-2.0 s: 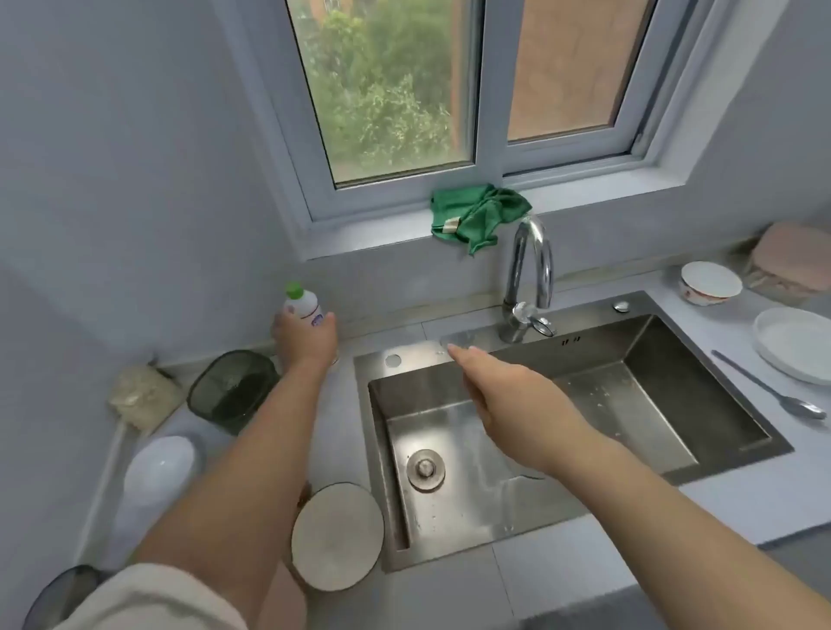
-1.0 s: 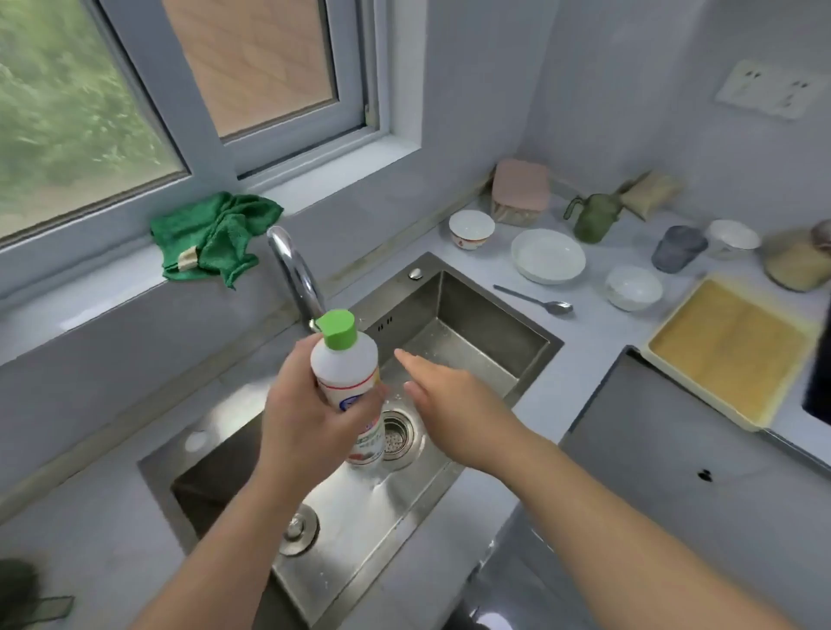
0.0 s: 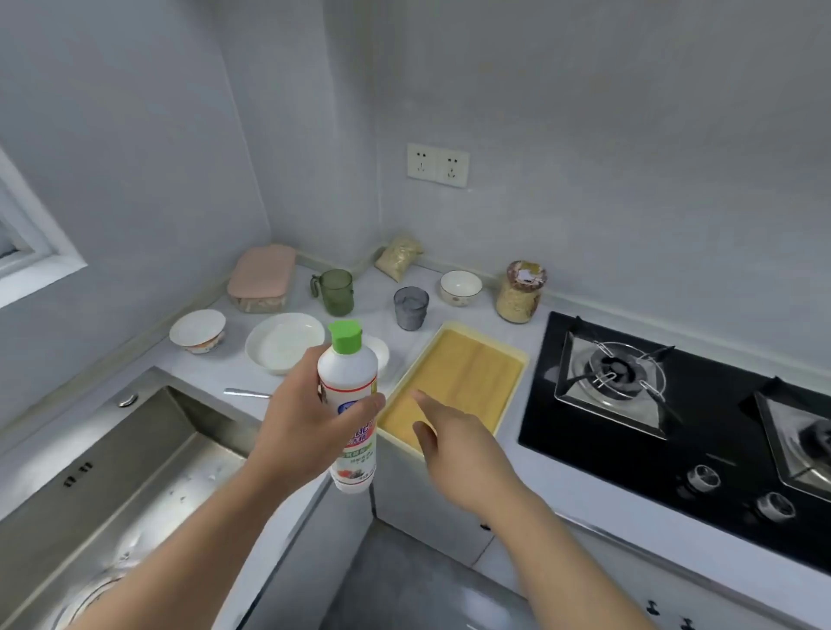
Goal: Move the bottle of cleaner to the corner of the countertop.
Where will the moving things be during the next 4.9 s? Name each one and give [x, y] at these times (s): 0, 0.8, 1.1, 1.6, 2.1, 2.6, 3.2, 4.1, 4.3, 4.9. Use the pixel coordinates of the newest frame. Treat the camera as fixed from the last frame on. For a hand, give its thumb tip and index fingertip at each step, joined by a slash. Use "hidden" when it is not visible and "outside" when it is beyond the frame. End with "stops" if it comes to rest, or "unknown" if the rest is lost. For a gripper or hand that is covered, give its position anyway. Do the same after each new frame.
white cleaner bottle with green cap: [349, 409] [385, 324] [380, 325] [370, 335] [412, 329] [567, 317] outside outside outside outside
yellow wood-pattern tray: [454, 387] [454, 387] [454, 387] [453, 398] [459, 387] [574, 374] outside outside outside outside
left hand: [379, 403]/[355, 367] [405, 323]/[388, 298] [400, 327]/[386, 301] [390, 337]/[375, 311] [434, 337]/[424, 304] [594, 339]/[601, 301] outside outside outside outside
right hand: [419, 418]/[412, 380] [454, 374]/[449, 381] [465, 408]/[460, 414] [489, 455]/[482, 460] [493, 431]/[490, 440] [640, 435]/[623, 437] outside outside outside outside

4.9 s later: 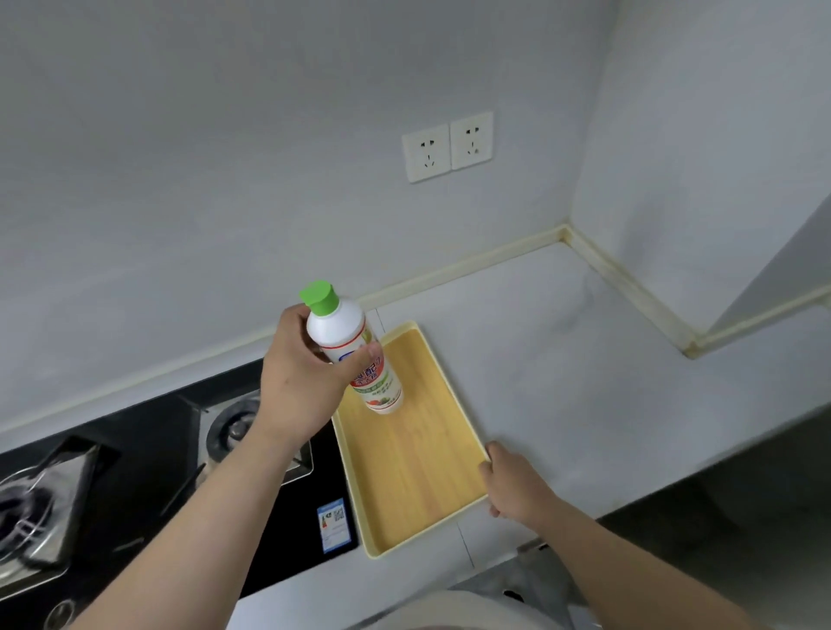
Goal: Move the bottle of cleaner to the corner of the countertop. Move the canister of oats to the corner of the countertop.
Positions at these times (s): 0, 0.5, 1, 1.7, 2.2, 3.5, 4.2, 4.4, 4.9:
white cleaner bottle with green cap: [355, 351] [380, 355] [503, 349] [705, 305] [696, 311] hidden hidden hidden hidden
left hand: [375, 345]/[330, 313] [399, 353]/[363, 319] [513, 364]/[490, 309] [504, 373]/[503, 349] [473, 360]/[474, 338] outside unknown
right hand: [488, 460]/[485, 466] [477, 459]/[489, 438] [486, 379]/[507, 362] [666, 321]/[704, 322] [637, 346]/[668, 350] outside outside outside outside

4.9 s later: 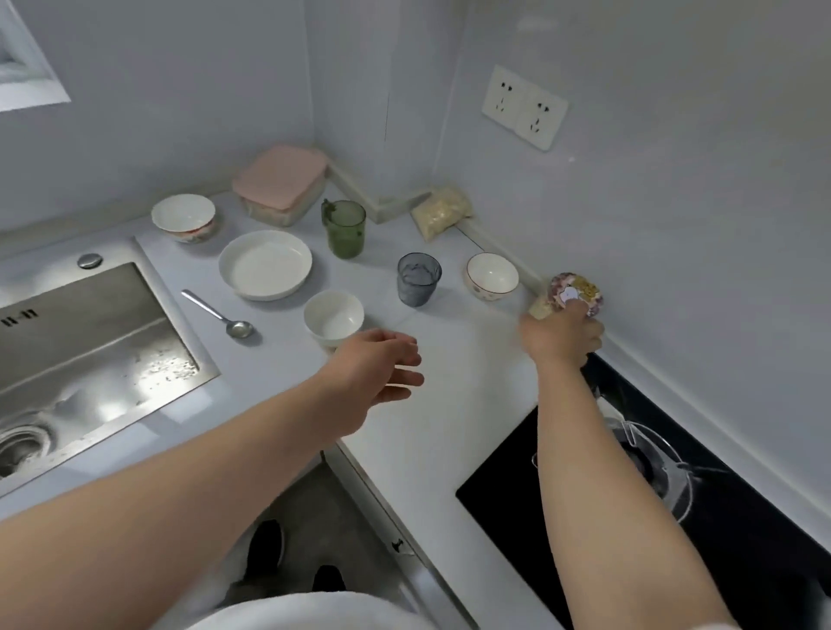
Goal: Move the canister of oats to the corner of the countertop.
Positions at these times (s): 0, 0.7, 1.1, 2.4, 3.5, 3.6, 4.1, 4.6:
oats canister with cartoon lid: [565, 303] [558, 318] [561, 323] [455, 267] outside outside outside outside
left hand: [411, 349]/[414, 347] [441, 290]/[445, 295] [455, 290]/[457, 295] [443, 235]/[506, 288] outside outside unknown
right hand: [525, 315]/[573, 308] [533, 283]/[592, 279] [537, 291]/[597, 284] [434, 239]/[545, 122] outside unknown

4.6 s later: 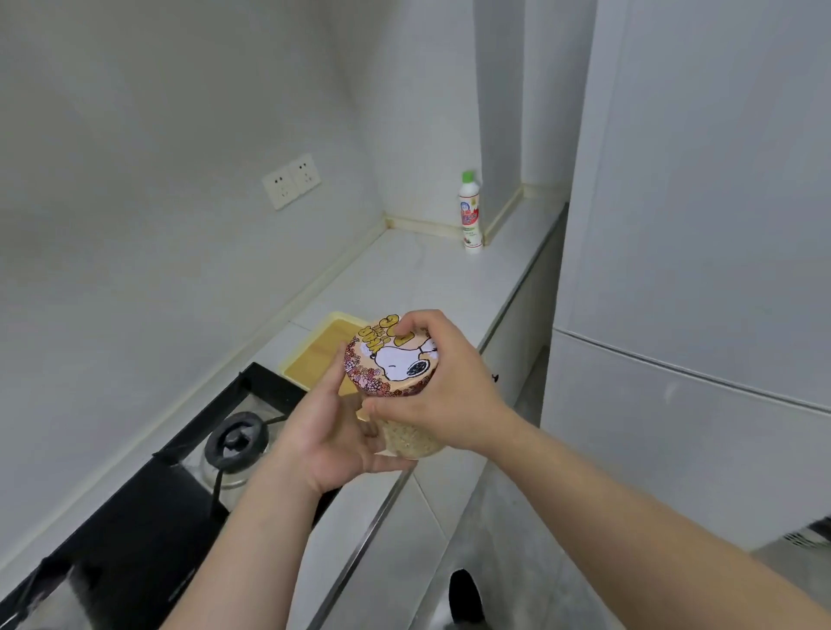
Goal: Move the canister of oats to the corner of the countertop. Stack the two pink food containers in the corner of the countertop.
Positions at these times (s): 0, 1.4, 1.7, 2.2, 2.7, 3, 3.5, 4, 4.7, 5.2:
oats canister with cartoon lid: [396, 383] [422, 227] [427, 232] [430, 236] [437, 229] [439, 225] [441, 221] [440, 224] [440, 224] hidden
left hand: [354, 343]/[408, 381] [414, 219]/[418, 226] [416, 228]/[421, 226] [423, 240]/[420, 235] [430, 221]/[419, 216] [429, 215]/[422, 211] [431, 209]/[426, 208] [409, 236]/[403, 239] [349, 324]/[352, 323] [313, 465]/[307, 458]
right hand: [364, 405]/[393, 332] [410, 242]/[431, 223] [415, 248]/[436, 232] [418, 253]/[445, 238] [430, 253]/[447, 257] [430, 248]/[447, 257] [438, 250]/[450, 256] [434, 251]/[438, 255] [377, 291]/[371, 289] [330, 394]/[319, 399]

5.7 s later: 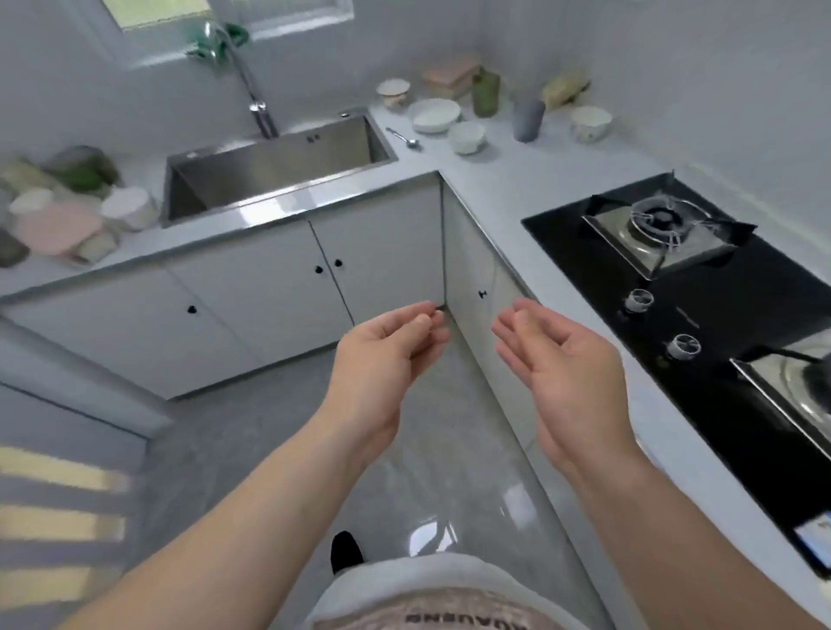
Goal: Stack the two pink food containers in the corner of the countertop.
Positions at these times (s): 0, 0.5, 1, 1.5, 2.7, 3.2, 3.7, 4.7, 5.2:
food container with pink lid: [62, 230] [62, 230] [62, 230] [62, 230] [49, 218] outside [45, 101] [136, 332] [396, 567]
left hand: [424, 321]/[434, 312] [101, 285]/[114, 279] [29, 258]/[34, 250] [23, 230]/[24, 229] [28, 214]/[38, 229] outside [2, 103]/[30, 111] [81, 312]/[133, 321] [374, 455]/[403, 463]
right hand: [520, 316]/[513, 302] [174, 273]/[187, 268] [87, 225]/[94, 228] [74, 210]/[74, 216] [47, 211]/[69, 226] outside/[13, 182] [30, 122]/[59, 133] [117, 376]/[143, 373] outside

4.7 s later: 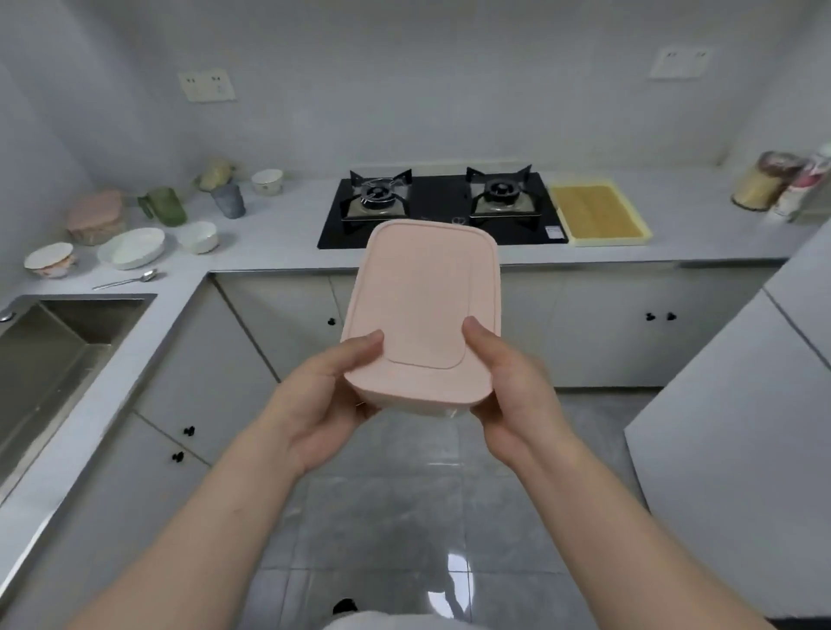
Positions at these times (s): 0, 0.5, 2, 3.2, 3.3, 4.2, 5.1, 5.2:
food container with pink lid: [425, 313] [586, 251] [683, 147] [661, 158] [661, 157] [689, 153] stops
left hand: [384, 346]/[396, 335] [534, 250]/[535, 251] [659, 147]/[653, 156] [636, 168]/[641, 161] [637, 167]/[642, 160] [664, 164]/[661, 165] [661, 161]/[662, 161] [655, 161]/[659, 159]
right hand: [460, 325]/[449, 333] [628, 253]/[617, 264] [704, 148]/[703, 159] [677, 157]/[674, 170] [678, 156]/[676, 170] [687, 163]/[686, 169] [686, 165]/[682, 171] [681, 165]/[678, 171]

